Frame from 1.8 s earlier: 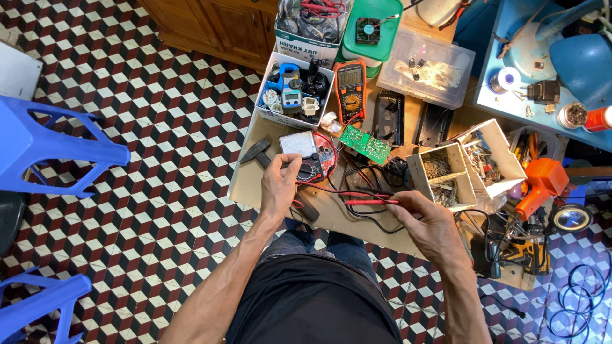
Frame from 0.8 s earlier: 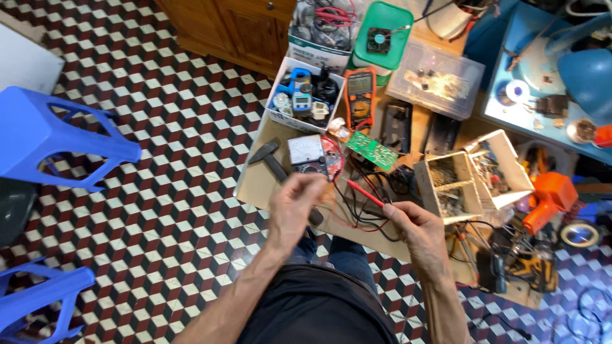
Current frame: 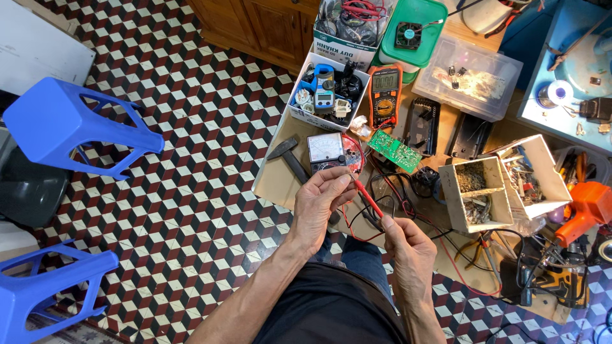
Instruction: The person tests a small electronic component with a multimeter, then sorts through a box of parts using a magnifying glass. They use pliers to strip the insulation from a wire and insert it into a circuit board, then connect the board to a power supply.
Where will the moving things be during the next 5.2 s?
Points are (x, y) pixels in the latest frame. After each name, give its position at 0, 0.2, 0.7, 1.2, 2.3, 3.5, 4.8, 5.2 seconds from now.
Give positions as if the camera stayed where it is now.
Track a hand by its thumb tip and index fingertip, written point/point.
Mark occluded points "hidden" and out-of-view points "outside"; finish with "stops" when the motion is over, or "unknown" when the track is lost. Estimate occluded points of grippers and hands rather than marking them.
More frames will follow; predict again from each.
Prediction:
red multimeter probe: (368, 198) (371, 198) (374, 202) (374, 202) (374, 206) (346, 185) (382, 225) (379, 227)
black multimeter probe: hidden hidden (371, 234) (371, 234) (371, 234) (389, 226) (424, 206) (404, 223)
tiny electronic component: (350, 173) (353, 171) (359, 175) (357, 174) (363, 177) hidden (391, 199) (393, 200)
left hand: (342, 178)/(347, 172) (346, 178)/(349, 168) (353, 179)/(354, 167) (352, 179)/(350, 165) (357, 183)/(359, 171) (340, 157)/(337, 134) (384, 196)/(385, 173) (385, 201)/(387, 179)
right hand: (388, 221)/(382, 224) (390, 220)/(383, 226) (391, 227)/(385, 233) (392, 227)/(385, 233) (388, 230)/(381, 235) (390, 226)/(387, 218) (413, 220)/(417, 198) (403, 212)/(392, 197)

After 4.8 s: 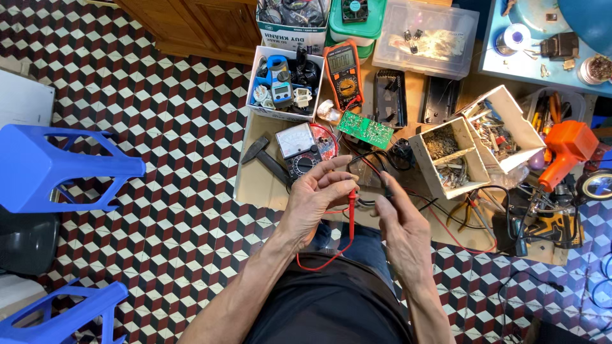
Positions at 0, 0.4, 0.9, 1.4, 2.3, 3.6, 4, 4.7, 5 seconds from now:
red multimeter probe: (352, 212) (351, 215) (344, 217) (341, 220) (349, 213) hidden hidden hidden hidden
black multimeter probe: (385, 187) (369, 208) (362, 212) (355, 211) (360, 200) hidden hidden hidden hidden
tiny electronic component: (357, 184) (359, 185) (354, 190) (350, 195) hidden (454, 144) (530, 96) (547, 66) (543, 66)
left hand: (347, 183)/(348, 159) (351, 187)/(352, 164) (348, 192)/(348, 169) (346, 199)/(346, 175) (343, 185)/(344, 168) (449, 141)/(446, 129) (521, 96)/(515, 89) (544, 63)/(544, 56) (549, 57)/(546, 44)
right hand: (382, 202)/(384, 178) (370, 195)/(359, 181) (364, 199)/(354, 184) (360, 204)/(354, 189) (360, 204)/(353, 198) (438, 204)/(436, 205) (464, 187)/(458, 196) (576, 82)/(563, 80) (549, 69)/(537, 72)

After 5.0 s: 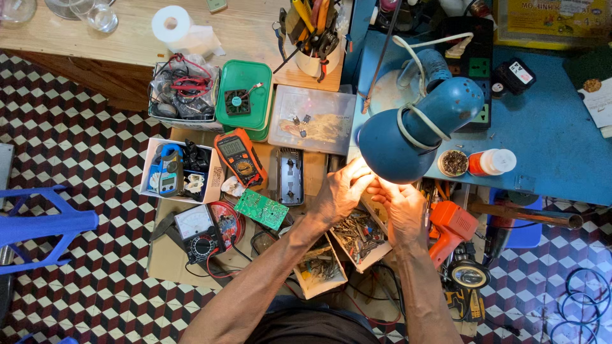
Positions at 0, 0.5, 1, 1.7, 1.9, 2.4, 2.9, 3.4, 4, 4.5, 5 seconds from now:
tiny electronic component: (375, 178) hidden hidden hidden hidden (277, 216) (274, 266) (260, 271) (276, 268) (293, 263) (309, 258)
left hand: (370, 175)/(372, 160) (370, 177)/(373, 170) (368, 157)/(370, 150) (371, 151)/(370, 148) (349, 161)/(347, 158) (265, 221)/(268, 212) (263, 271)/(263, 254) (250, 271)/(256, 261) (268, 277)/(272, 258) (216, 260)/(223, 250) (294, 260)/(304, 247)
right hand: (384, 178)/(378, 178) (384, 176)/(381, 173) (386, 165)/(386, 168) (412, 195)/(411, 191) (444, 237)/(435, 233) (382, 293)/(377, 290) (333, 270)/(342, 257) (331, 287)/(335, 276) (323, 310)/(330, 304) (327, 286)/(335, 288) (318, 316)/(321, 306)

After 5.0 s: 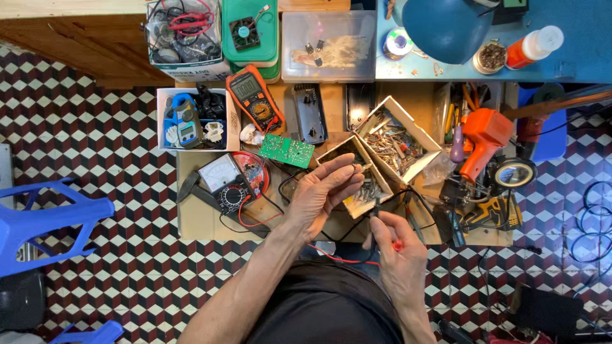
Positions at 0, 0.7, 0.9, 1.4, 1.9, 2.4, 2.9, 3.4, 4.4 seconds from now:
red multimeter probe: (397, 246) (384, 199) (382, 194) (402, 171) (378, 195) (380, 196) (380, 196) (378, 203) hidden
black multimeter probe: (375, 216) (360, 177) (359, 176) (348, 187) (337, 195) (339, 194) (341, 194) (343, 193) hidden
tiny electronic component: (359, 167) (360, 153) (363, 150) (361, 152) (361, 160) (357, 166) (351, 172) (362, 163) (402, 102)
left hand: (344, 171)/(351, 159) (351, 155)/(353, 146) (353, 153)/(354, 144) (353, 155)/(354, 145) (352, 163)/(355, 154) (351, 168)/(355, 159) (345, 175)/(351, 166) (351, 163)/(354, 153) (401, 102)/(396, 99)
right hand: (376, 223)/(375, 217) (361, 182)/(355, 181) (358, 179)/(354, 180) (416, 159)/(402, 141) (370, 166)/(363, 154) (369, 170)/(362, 160) (363, 176)/(357, 166) (367, 183)/(366, 178) (485, 181)/(490, 181)

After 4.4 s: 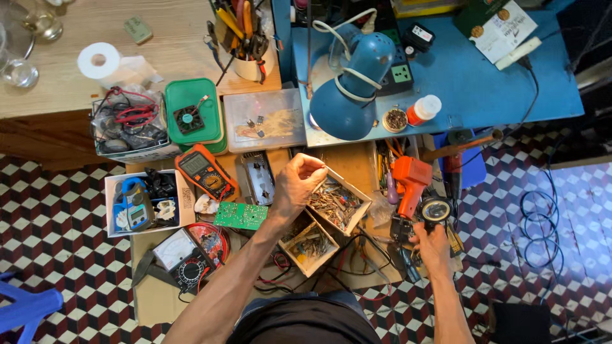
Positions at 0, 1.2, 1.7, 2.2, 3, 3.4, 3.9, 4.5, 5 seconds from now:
tiny electronic component: (326, 169) (337, 164) (337, 163) hidden hidden hidden hidden hidden (311, 152)
black magnifying glass with clip stand: (435, 209) (449, 201) (489, 211) (346, 169) (335, 161) (336, 160) (337, 160) (337, 160) (367, 172)
left hand: (325, 170)/(321, 167) (334, 165)/(331, 162) (335, 163)/(332, 160) (337, 164)/(335, 159) (334, 158)/(330, 156) (334, 158)/(330, 154) (335, 158)/(328, 157) (336, 158)/(333, 153) (309, 152)/(307, 151)
right hand: (415, 221)/(421, 219) (432, 221)/(436, 233) (458, 220)/(458, 231) (358, 195)/(361, 172) (352, 185)/(356, 156) (354, 184)/(358, 157) (354, 186)/(355, 158) (355, 184)/(357, 158) (379, 199)/(385, 174)

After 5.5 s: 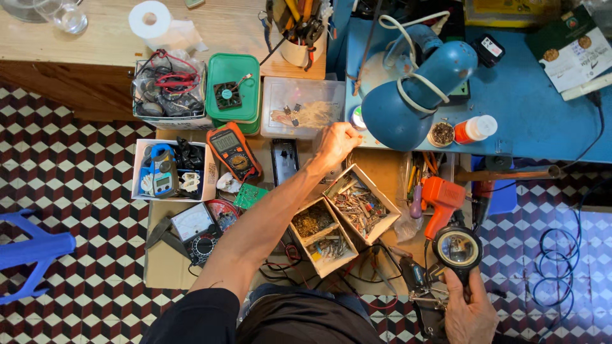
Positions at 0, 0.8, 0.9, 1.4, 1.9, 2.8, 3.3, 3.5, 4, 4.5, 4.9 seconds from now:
black magnifying glass with clip stand: (457, 248) (512, 279) (538, 299) (562, 294) (469, 197) (589, 216) outside (591, 60) (550, 99) stops
left hand: (364, 137)/(360, 135) (383, 131)/(383, 126) (383, 130)/(382, 125) (355, 181)/(353, 175) (318, 239)/(317, 232) (352, 194)/(350, 167) (343, 184)/(339, 167) (343, 183)/(339, 175) (338, 184)/(339, 177) (333, 190)/(331, 177) (331, 189)/(329, 177)
right hand: (449, 273)/(466, 256) (487, 289)/(479, 292) (508, 299)/(501, 302) (526, 288)/(521, 296) (443, 205)/(445, 200) (541, 218)/(529, 219) outside/(605, 59) (585, 47)/(571, 52) (385, 219)/(384, 211) (358, 208)/(356, 200) (392, 212)/(394, 208)

